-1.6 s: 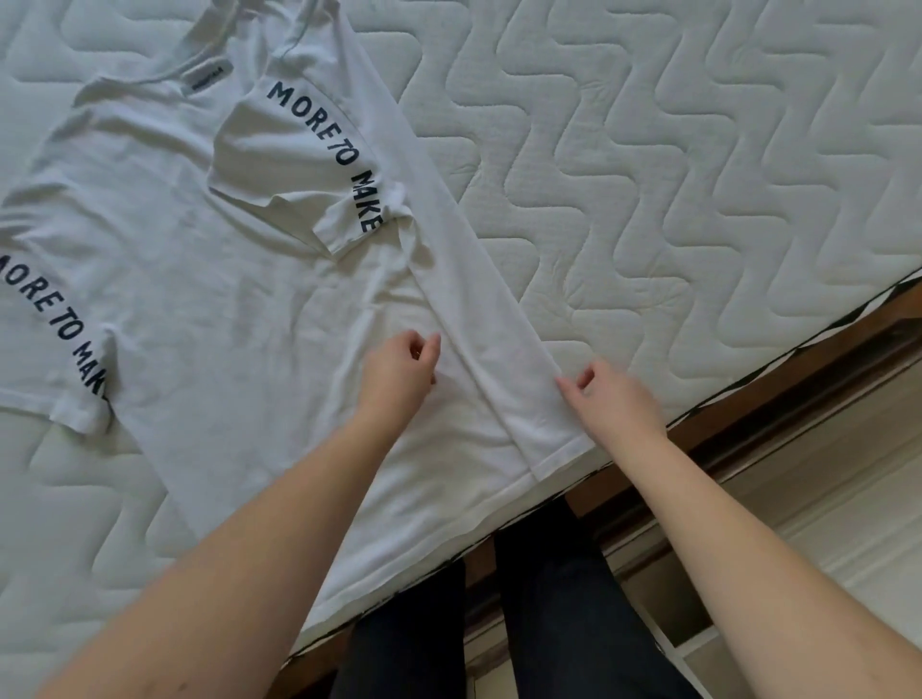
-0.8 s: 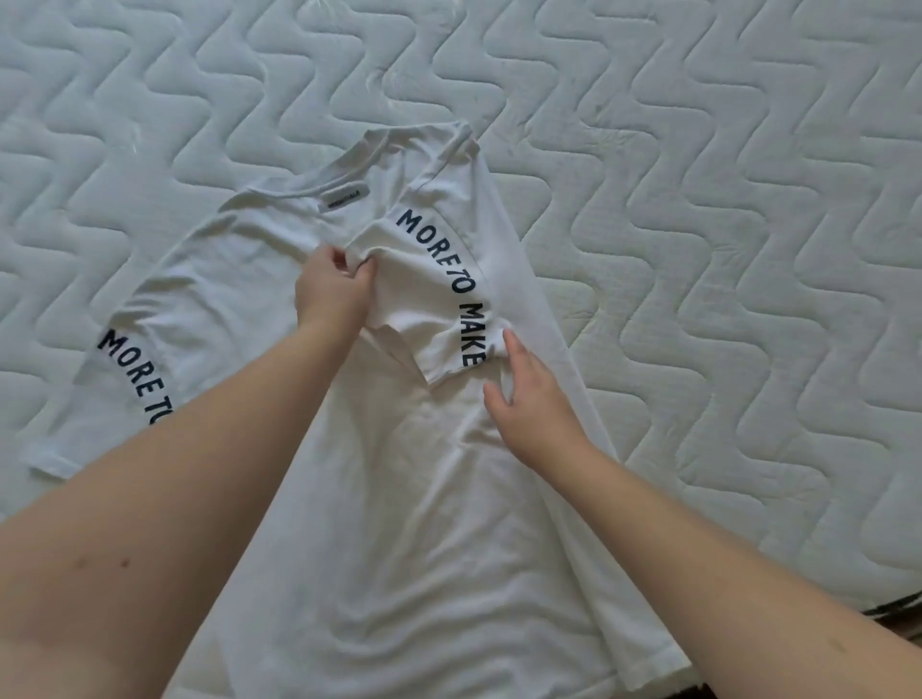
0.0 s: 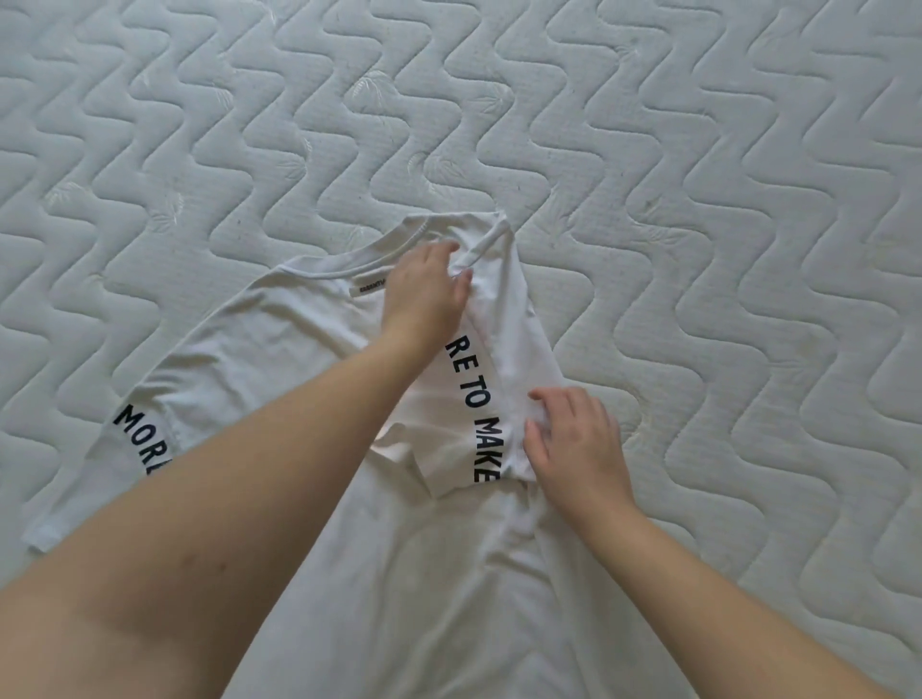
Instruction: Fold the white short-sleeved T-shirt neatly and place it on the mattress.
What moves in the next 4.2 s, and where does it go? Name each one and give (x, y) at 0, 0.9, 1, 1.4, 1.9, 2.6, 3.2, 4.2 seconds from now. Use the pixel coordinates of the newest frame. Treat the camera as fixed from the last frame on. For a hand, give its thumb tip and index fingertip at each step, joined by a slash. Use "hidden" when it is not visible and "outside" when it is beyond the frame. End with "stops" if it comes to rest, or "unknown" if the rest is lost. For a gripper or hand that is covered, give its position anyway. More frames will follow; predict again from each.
white short-sleeved T-shirt: (403, 519) (415, 508) (413, 512) (427, 511) (409, 510) (393, 516) stops
left hand: (466, 268)/(452, 246) (509, 214)/(506, 203) (512, 216)/(502, 190) (518, 221)/(506, 193) (371, 338)/(333, 320) (349, 368)/(351, 391) (373, 386)/(378, 378) (462, 413)/(468, 392)
right hand: (531, 422)/(534, 402) (556, 372)/(568, 396) (559, 371)/(567, 395) (571, 380)/(569, 395) (569, 371)/(573, 384) (437, 486)/(465, 484) (489, 511)/(495, 534) (508, 397)/(521, 402)

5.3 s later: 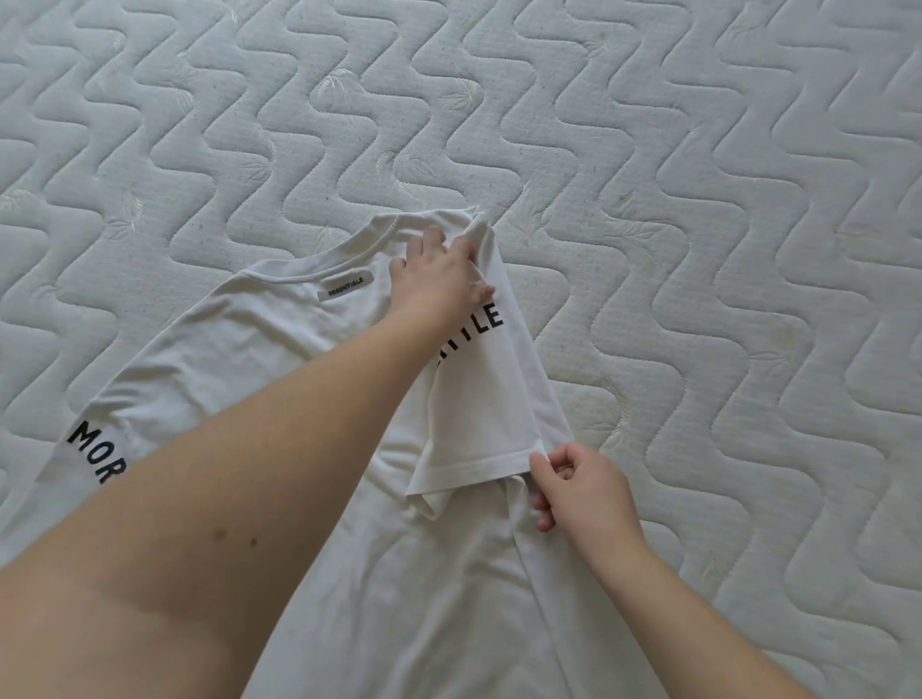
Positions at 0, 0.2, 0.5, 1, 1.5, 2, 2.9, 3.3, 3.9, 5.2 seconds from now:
white short-sleeved T-shirt: (396, 519) (400, 522) (394, 521) (385, 506) (385, 501) (383, 507) (372, 567) (341, 577) (336, 549) (336, 534)
left hand: (490, 282)/(469, 241) (494, 258)/(448, 234) (503, 217)/(474, 241) (467, 199)/(485, 186) (503, 214)/(478, 225) (477, 257)/(468, 221) (342, 505)/(337, 433) (115, 522)/(94, 472) (130, 504)/(39, 463) (163, 397)/(190, 379)
right hand: (535, 455)/(540, 478) (540, 447)/(555, 478) (498, 426)/(505, 388) (485, 445)/(480, 393) (485, 443)/(480, 392) (485, 443)/(478, 392) (388, 491)/(392, 416) (241, 470)/(243, 420) (166, 365)/(171, 332) (258, 331)/(286, 378)

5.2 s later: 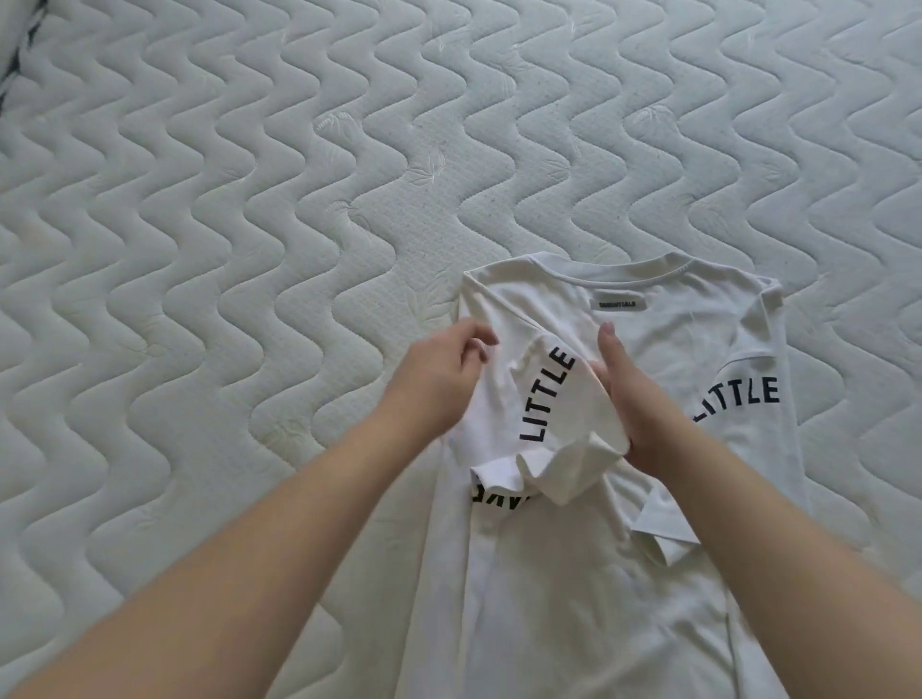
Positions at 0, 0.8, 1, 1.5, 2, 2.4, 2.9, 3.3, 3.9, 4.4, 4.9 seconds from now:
white short-sleeved T-shirt: (598, 540) (603, 525) (599, 523) (605, 524) (599, 529) (600, 535) (607, 538) (614, 534) (626, 553) (634, 564) (632, 579)
left hand: (474, 347)/(498, 340) (483, 304)/(471, 302) (470, 300)/(450, 296) (485, 295)/(463, 280) (456, 295)/(456, 287) (483, 298)/(464, 285) (486, 278)/(471, 275) (482, 292)/(453, 272) (461, 462)/(442, 459) (458, 622)/(445, 614) outside
right hand: (586, 323)/(548, 368) (564, 417)/(567, 394) (572, 415)/(573, 419) (590, 438)/(582, 423) (594, 406)/(601, 382) (626, 420)/(631, 412) (653, 441)/(655, 437) (654, 437)/(675, 409) (550, 511)/(552, 504) (501, 608)/(515, 619) outside

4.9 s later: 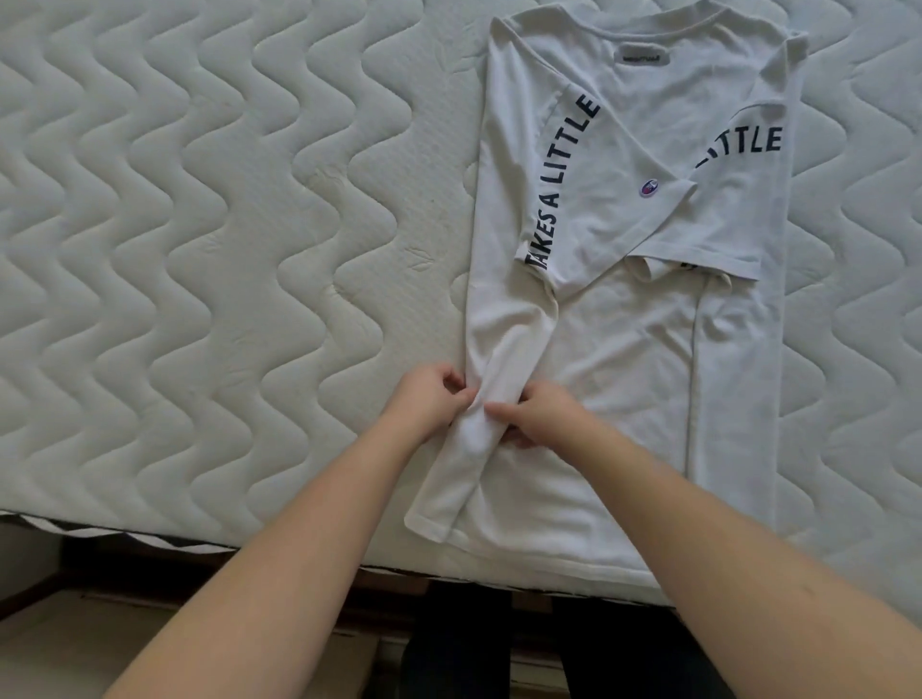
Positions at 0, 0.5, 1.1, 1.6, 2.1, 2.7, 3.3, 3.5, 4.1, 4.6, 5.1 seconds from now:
white short-sleeved T-shirt: (619, 281) (619, 287) (624, 288) (624, 289) (621, 286) (622, 283) (627, 281) (628, 276) (626, 260) stops
left hand: (475, 390)/(464, 397) (456, 393)/(458, 408) (469, 472)/(454, 480) (463, 503)/(457, 484) (483, 528)/(463, 490) (475, 554)/(458, 531) (529, 332)/(529, 305) (550, 275)/(532, 227) (549, 239)/(544, 237) (606, 227)/(590, 236) (541, 143)/(545, 112)
right hand: (489, 407)/(489, 407) (462, 494)/(450, 485) (520, 522)/(531, 539) (538, 339)/(544, 347) (518, 477)/(532, 481) (512, 540)/(533, 566) (627, 297)/(621, 295) (606, 252)/(597, 257) (640, 149)/(664, 135) (654, 130)/(670, 123) (652, 142)/(648, 126)

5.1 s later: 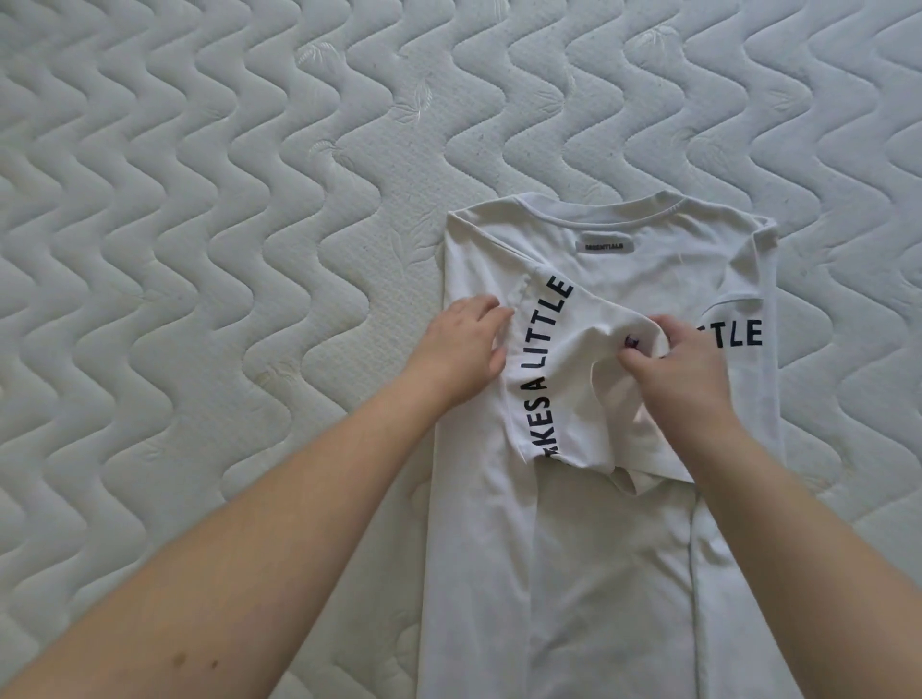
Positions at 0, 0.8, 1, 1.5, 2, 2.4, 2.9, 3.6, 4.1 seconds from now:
left hand: (503, 341)/(507, 304) (464, 283)/(461, 287) (507, 334)/(497, 341) (487, 381)/(479, 381) (492, 449)/(471, 424) (482, 371)/(472, 378) (485, 278)/(462, 267) (434, 224)/(445, 219) (466, 209)/(449, 196)
right hand: (621, 354)/(615, 336) (575, 449)/(584, 381) (587, 439)/(589, 397) (614, 442)/(602, 408) (625, 470)/(616, 455) (585, 465)/(584, 429) (556, 474)/(556, 398) (569, 477)/(557, 425) (554, 471)/(558, 452)

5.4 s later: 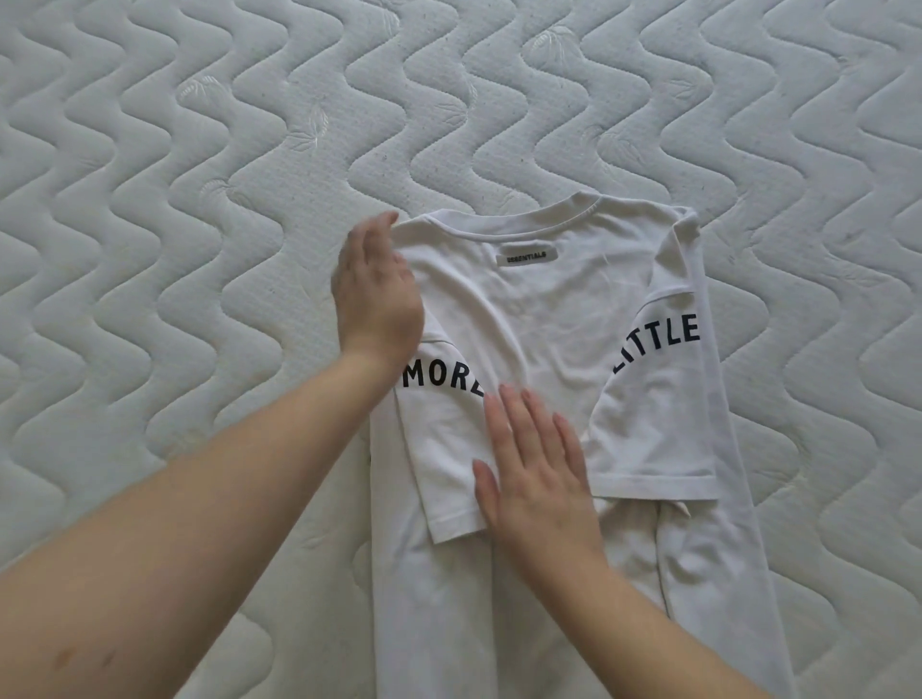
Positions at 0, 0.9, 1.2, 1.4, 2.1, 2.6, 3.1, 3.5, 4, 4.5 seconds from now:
white short-sleeved T-shirt: (558, 497) (558, 510) (558, 510) (558, 510) (551, 503) (556, 508) (558, 514) (555, 516) (556, 518) (555, 507)
left hand: (389, 257)/(385, 217) (516, 591)/(497, 522) outside outside outside outside outside outside outside outside
right hand: (489, 456)/(500, 398) (650, 589)/(674, 522) outside outside outside outside outside outside outside outside

